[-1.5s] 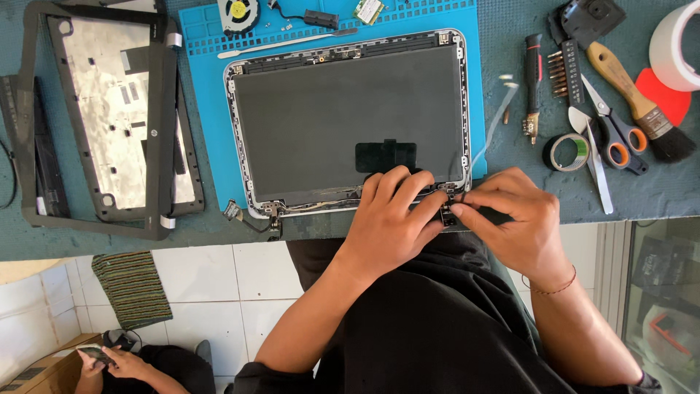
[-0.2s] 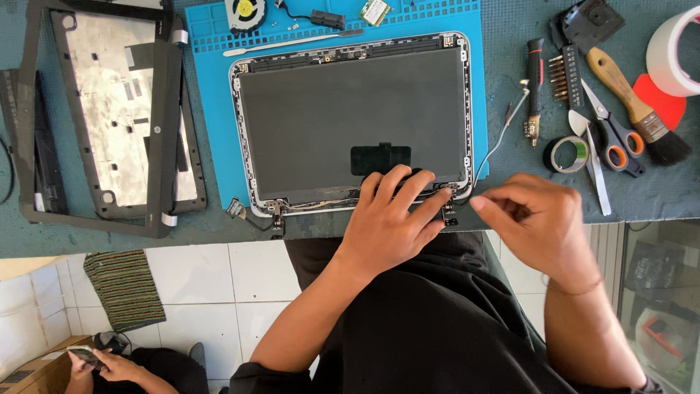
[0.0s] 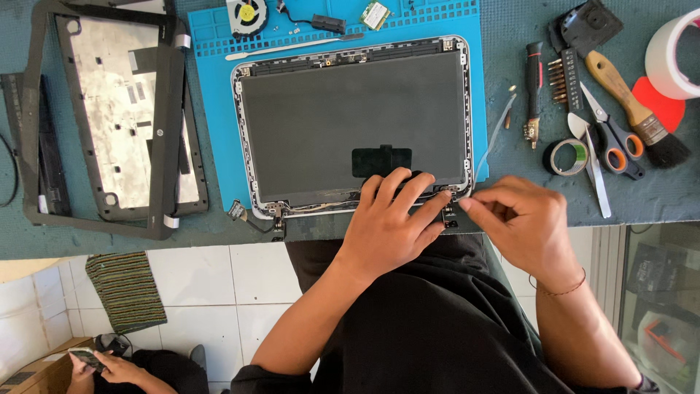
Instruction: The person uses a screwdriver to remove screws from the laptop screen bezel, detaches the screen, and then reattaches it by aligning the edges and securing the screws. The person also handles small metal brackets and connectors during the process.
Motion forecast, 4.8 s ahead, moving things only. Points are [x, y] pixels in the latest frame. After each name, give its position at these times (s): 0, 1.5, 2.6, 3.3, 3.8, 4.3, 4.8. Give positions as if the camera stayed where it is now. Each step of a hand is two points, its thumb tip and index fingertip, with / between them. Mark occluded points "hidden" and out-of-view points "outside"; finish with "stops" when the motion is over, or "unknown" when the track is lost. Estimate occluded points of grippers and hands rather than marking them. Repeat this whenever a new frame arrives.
black and red screwdriver: [534, 93] [537, 87] outside outside outside [516, 1] [503, 21]
tiny screw: hidden hidden hidden hidden hidden [440, 65] [443, 81]
left hand: [440, 221]/[444, 195] [435, 194]/[443, 177] [460, 96]/[435, 43] [446, 64]/[431, 22] [446, 66]/[438, 50] [442, 76]/[440, 71] [423, 100]/[427, 101]
right hand: [463, 200]/[474, 208] [519, 121]/[536, 121] outside outside [494, 18]/[491, 24] [480, 32]/[479, 38] [471, 54]/[470, 61]

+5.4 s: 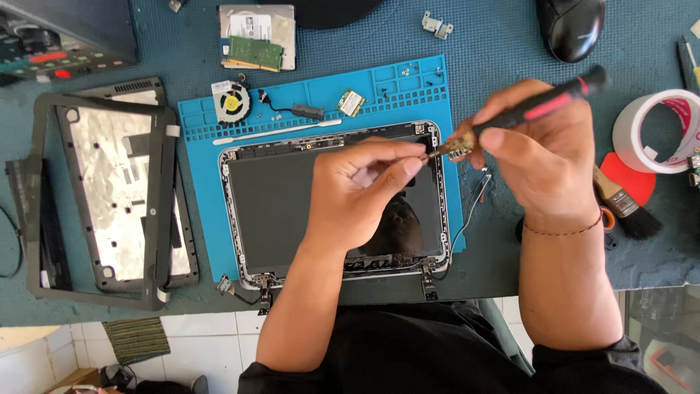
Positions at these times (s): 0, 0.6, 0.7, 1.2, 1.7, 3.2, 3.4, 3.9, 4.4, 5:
black and red screwdriver: [518, 115] [537, 151] [535, 156] [515, 127] [523, 114] [450, 127] [454, 127] [457, 132] [460, 132] [453, 130]
tiny screw: [424, 158] [421, 161] [417, 160] [415, 154] [449, 139] hidden hidden hidden hidden hidden
left hand: [418, 165]/[423, 150] [416, 172]/[413, 156] [414, 170]/[411, 154] [413, 164]/[410, 148] [426, 177]/[416, 137] [435, 196]/[424, 153] [434, 197]/[426, 151] [432, 202]/[425, 152] stops
right hand: [483, 132]/[480, 119] [492, 167]/[496, 144] [486, 167]/[494, 149] [480, 141]/[469, 132] [482, 122]/[562, 46] [454, 128]/[451, 96] [445, 124]/[458, 101] [413, 113]/[466, 136] [460, 136]/[453, 98] [445, 133]/[438, 101]

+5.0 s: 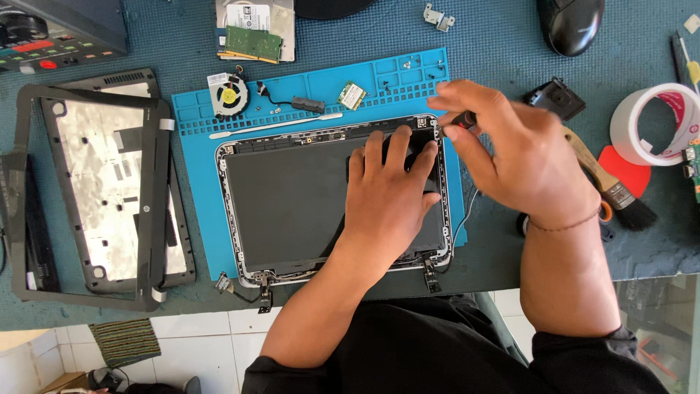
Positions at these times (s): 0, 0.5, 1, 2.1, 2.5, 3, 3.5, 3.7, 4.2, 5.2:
black and red screwdriver: [462, 120] [455, 121] [481, 120] [468, 120] [463, 119] [463, 125] [472, 122] [467, 122] [468, 119] [460, 120]
right hand: [453, 123]/[446, 91] [450, 123]/[441, 91] [437, 109]/[488, 121] [434, 119]/[459, 101] [459, 116]/[454, 85] [445, 126]/[447, 105] [441, 118]/[463, 110] [438, 122]/[456, 107] [441, 115]/[462, 104] [460, 119]/[451, 86]

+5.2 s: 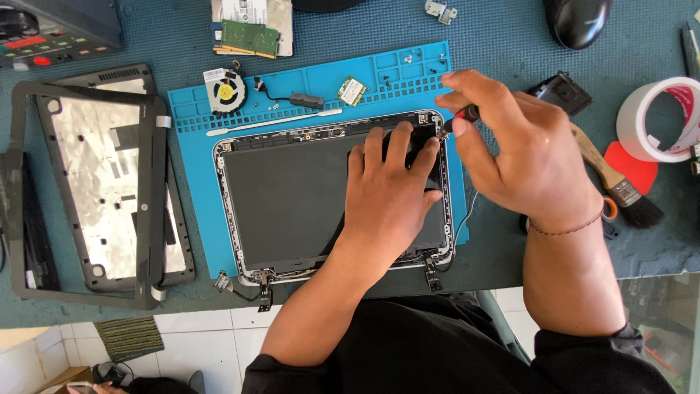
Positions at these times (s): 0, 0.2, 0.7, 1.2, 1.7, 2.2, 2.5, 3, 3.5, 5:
right hand: [462, 115]/[452, 82] [446, 119]/[452, 93] [464, 113]/[456, 79] [463, 119]/[452, 83] [455, 119]/[450, 91] [441, 106]/[458, 86] [457, 115]/[450, 80] [457, 117]/[447, 83] [465, 119]/[448, 86] [456, 113]/[467, 101]

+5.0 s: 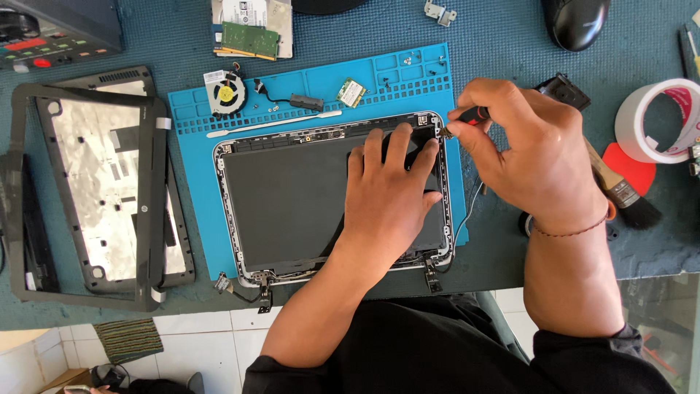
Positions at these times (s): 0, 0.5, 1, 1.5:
black and red screwdriver: [468, 118] [502, 94] [481, 61] [515, 74]
left hand: [434, 195]/[431, 143] [436, 194]/[431, 144] [441, 193]/[431, 146] [427, 155]/[414, 134]
right hand: [456, 114]/[467, 102] [488, 86]/[509, 78] [470, 56]/[494, 56] [516, 53]/[539, 56]

